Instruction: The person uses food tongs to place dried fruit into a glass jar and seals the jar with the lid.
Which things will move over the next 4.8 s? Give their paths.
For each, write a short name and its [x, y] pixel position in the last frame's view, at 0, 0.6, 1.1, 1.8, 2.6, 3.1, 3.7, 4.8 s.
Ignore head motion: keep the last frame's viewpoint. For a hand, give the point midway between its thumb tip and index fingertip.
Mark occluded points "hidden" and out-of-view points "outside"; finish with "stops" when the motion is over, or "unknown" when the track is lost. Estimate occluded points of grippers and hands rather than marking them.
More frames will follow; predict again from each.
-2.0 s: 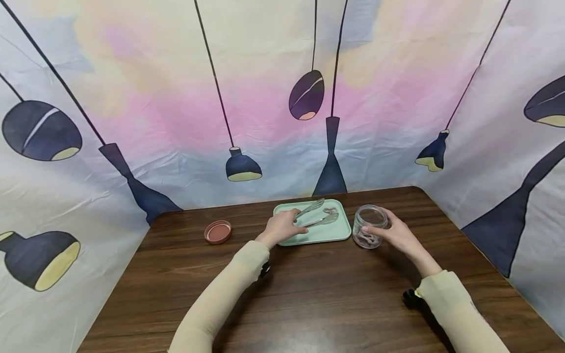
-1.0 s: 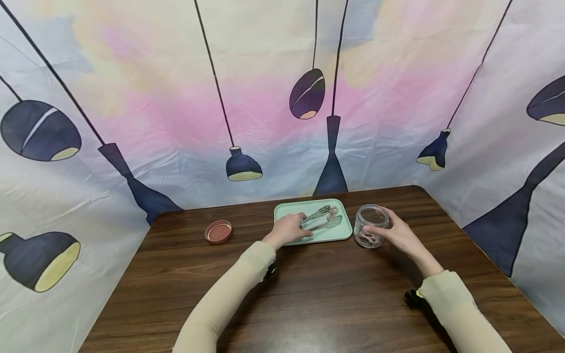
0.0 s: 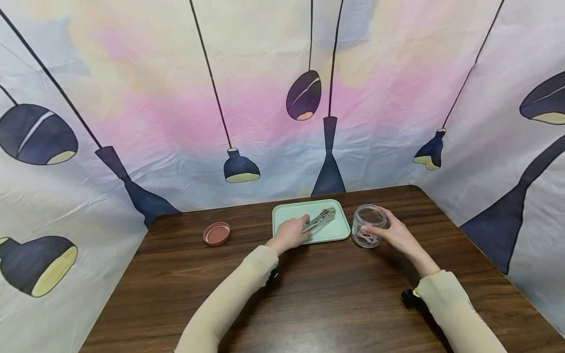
metal food tongs: [314, 223] [310, 224] [307, 200] [326, 191] [352, 201] [350, 211] [350, 216] [351, 211]
pinkish dried fruit slice: [328, 215] [324, 215] [325, 188] [348, 182] [373, 195] [371, 206] [371, 213] hidden
left hand: [305, 230] [301, 231] [297, 208] [314, 201] [339, 210] [338, 219] [339, 223] [338, 218]

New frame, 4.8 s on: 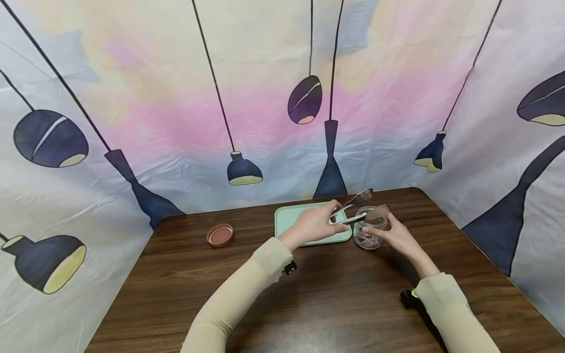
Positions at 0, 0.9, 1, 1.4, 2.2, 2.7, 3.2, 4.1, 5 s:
metal food tongs: [351, 212] [335, 187] [331, 187] [325, 196] [319, 214] [318, 216] [318, 217] [319, 218] [312, 200]
left hand: [339, 219] [321, 195] [319, 195] [314, 202] [311, 219] [309, 223] [309, 225] [310, 225] [305, 206]

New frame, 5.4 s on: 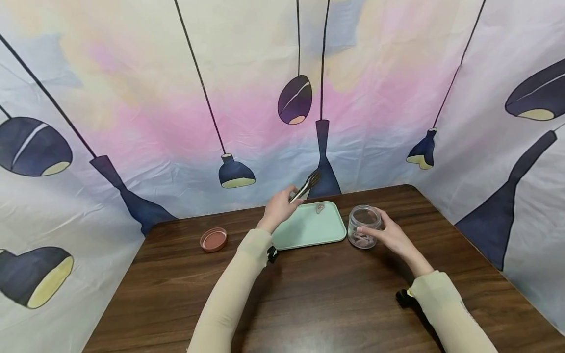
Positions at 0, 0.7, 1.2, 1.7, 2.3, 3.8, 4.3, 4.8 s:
metal food tongs: [302, 191] [306, 210] [309, 216] [311, 215] [313, 218] [309, 184] [327, 191] [341, 205]
pinkish dried fruit slice: [320, 208] [320, 208] [320, 208] [320, 208] [323, 209] [331, 172] [354, 179] [368, 199]
left hand: [295, 198] [298, 215] [298, 223] [300, 221] [303, 225] [300, 193] [318, 200] [329, 215]

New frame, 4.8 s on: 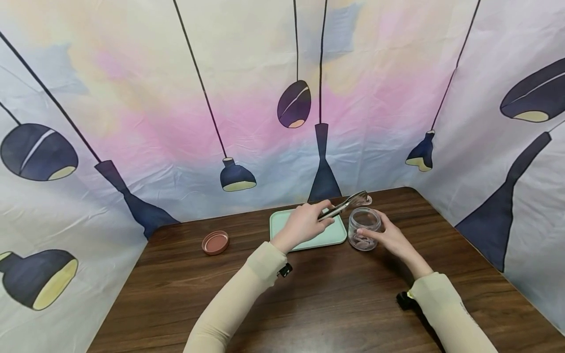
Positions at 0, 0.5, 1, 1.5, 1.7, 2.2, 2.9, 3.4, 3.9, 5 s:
metal food tongs: [340, 207] [343, 217] [343, 220] [343, 221] [345, 221] [354, 224] [330, 215] [293, 206] [260, 201] [238, 218]
pinkish dried fruit slice: [366, 201] [367, 213] [367, 217] [368, 219] [368, 220] hidden hidden hidden hidden hidden
left hand: [328, 217] [329, 226] [331, 228] [332, 229] [334, 229] [339, 231] [317, 222] [283, 212] [251, 209] [229, 225]

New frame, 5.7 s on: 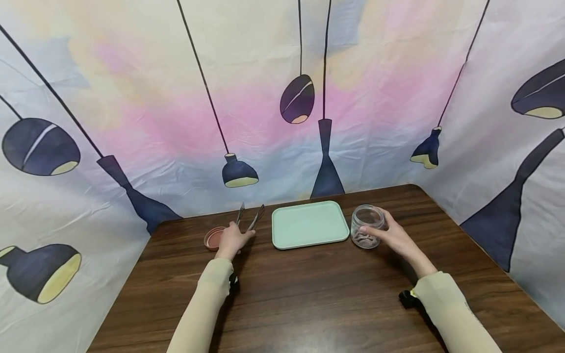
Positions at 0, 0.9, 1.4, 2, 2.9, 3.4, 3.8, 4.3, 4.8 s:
clear glass jar: [367, 227] [367, 227] [368, 227] [369, 231] [346, 249] [322, 263] stops
round reddish-brown jar lid: [215, 238] [215, 238] [215, 238] [215, 238] [215, 238] [215, 238] [216, 235] [219, 234] [225, 229]
left hand: [236, 228] [244, 228] [246, 227] [237, 222] [201, 228] [201, 236] [207, 235] [211, 237] [218, 229]
right hand: [364, 217] [364, 217] [364, 217] [364, 222] [340, 242] [314, 256] stops

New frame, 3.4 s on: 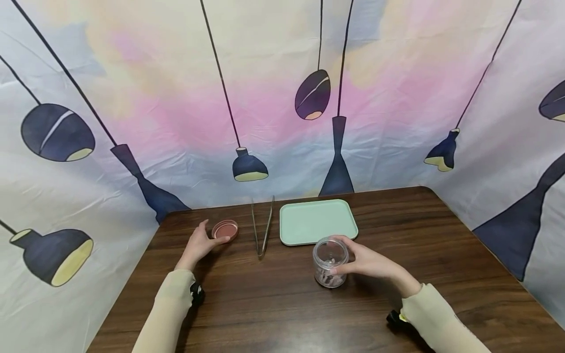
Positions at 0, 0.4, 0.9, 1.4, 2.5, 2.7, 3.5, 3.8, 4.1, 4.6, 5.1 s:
round reddish-brown jar lid: [225, 230] [226, 230] [229, 228] [235, 224] [289, 239] [297, 242] [303, 241] [302, 246] [305, 245] [317, 243] [315, 240]
left hand: [209, 229] [215, 228] [219, 230] [226, 223] [283, 239] [289, 241] [294, 239] [292, 243] [297, 242] [315, 239] [313, 238]

